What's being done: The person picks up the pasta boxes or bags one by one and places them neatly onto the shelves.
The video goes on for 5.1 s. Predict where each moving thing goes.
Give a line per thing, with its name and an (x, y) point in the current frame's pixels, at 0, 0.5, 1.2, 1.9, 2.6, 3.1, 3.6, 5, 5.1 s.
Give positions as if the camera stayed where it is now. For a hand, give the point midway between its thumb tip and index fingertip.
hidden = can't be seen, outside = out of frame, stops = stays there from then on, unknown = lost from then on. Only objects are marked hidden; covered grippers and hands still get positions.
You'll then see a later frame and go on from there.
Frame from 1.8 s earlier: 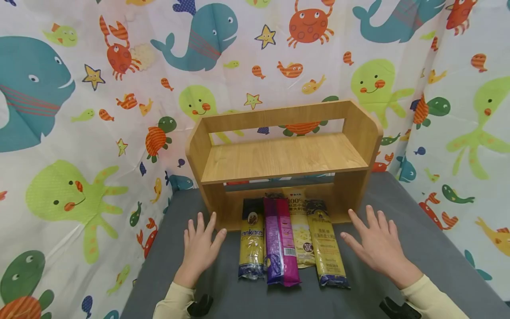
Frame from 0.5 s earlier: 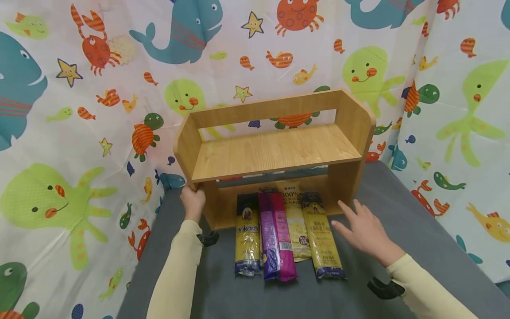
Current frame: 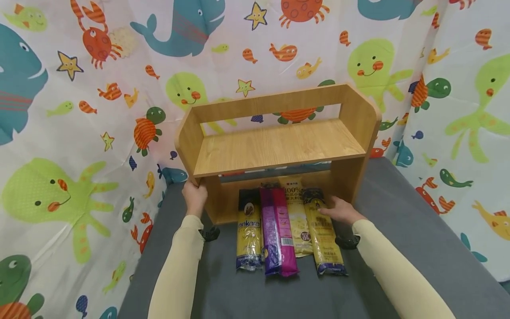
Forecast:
yellow and blue spaghetti bag: (323, 232) (321, 231) (320, 238) (276, 249) (246, 163) (243, 155) (244, 156) (206, 156) (206, 156)
right hand: (326, 203) (319, 217) (324, 223) (276, 219) (256, 148) (256, 140) (254, 162) (205, 171) (206, 172)

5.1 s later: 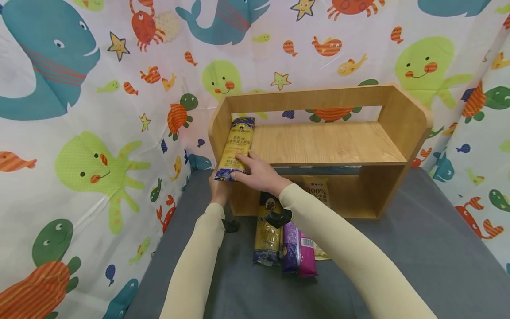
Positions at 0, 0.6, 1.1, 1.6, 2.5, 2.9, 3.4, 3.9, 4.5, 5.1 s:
pale yellow 100% pasta bag: (317, 197) (317, 197) (317, 197) (317, 197) (320, 218) (319, 218) (320, 222) (327, 231) (335, 242) (337, 241)
right hand: (237, 163) (299, 165) (352, 179) (345, 200) (322, 216) (320, 217) (322, 220) (330, 230) (338, 239) (340, 235)

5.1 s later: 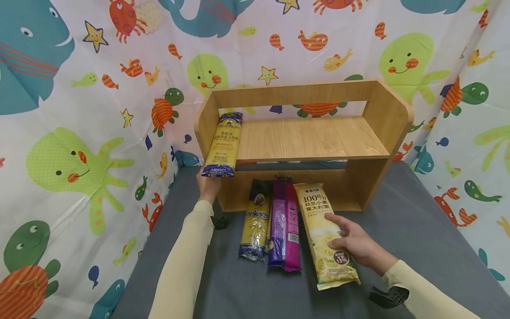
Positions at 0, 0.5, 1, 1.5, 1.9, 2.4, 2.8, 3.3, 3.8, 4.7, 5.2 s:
pale yellow 100% pasta bag: (324, 235) (319, 241) (314, 214) (286, 175) (273, 154) (269, 145) (269, 146) (269, 146) (264, 146) (253, 146) (253, 145)
right hand: (327, 228) (321, 227) (316, 199) (290, 166) (279, 147) (280, 135) (290, 139) (280, 154) (269, 157) (264, 154) (310, 163)

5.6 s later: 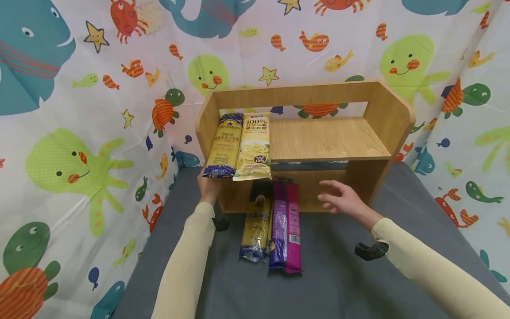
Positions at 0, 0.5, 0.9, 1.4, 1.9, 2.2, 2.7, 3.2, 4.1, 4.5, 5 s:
pink and purple pasta bag: (285, 227) (285, 227) (286, 226) (286, 226) (293, 233) (298, 237) (317, 244) (343, 243) (358, 188) (325, 159) (310, 147)
right hand: (320, 190) (305, 220) (293, 223) (291, 223) (298, 229) (304, 233) (323, 239) (346, 232) (364, 174) (330, 147) (316, 137)

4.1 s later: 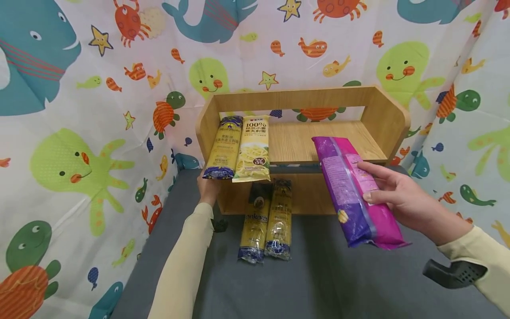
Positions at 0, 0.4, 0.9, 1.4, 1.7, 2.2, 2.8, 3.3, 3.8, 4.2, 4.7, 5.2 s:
pink and purple pasta bag: (355, 190) (323, 161) (309, 149) (301, 146) (295, 146) (287, 147) stops
right hand: (360, 176) (327, 150) (314, 140) (306, 139) (300, 140) (291, 139) (298, 137) (322, 161) (321, 200) (315, 218) (301, 221) (288, 220)

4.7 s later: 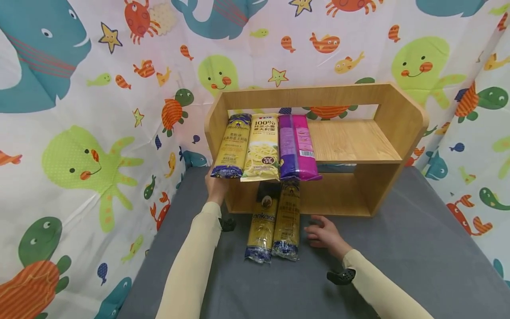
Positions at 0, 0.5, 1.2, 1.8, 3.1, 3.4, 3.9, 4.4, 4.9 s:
yellow and blue spaghetti bag: (287, 220) (287, 220) (287, 219) (294, 234) (394, 249) (416, 239) (396, 180) (350, 157) (332, 147)
right hand: (309, 222) (295, 220) (289, 218) (297, 234) (402, 242) (426, 230) (403, 175) (354, 151) (335, 142)

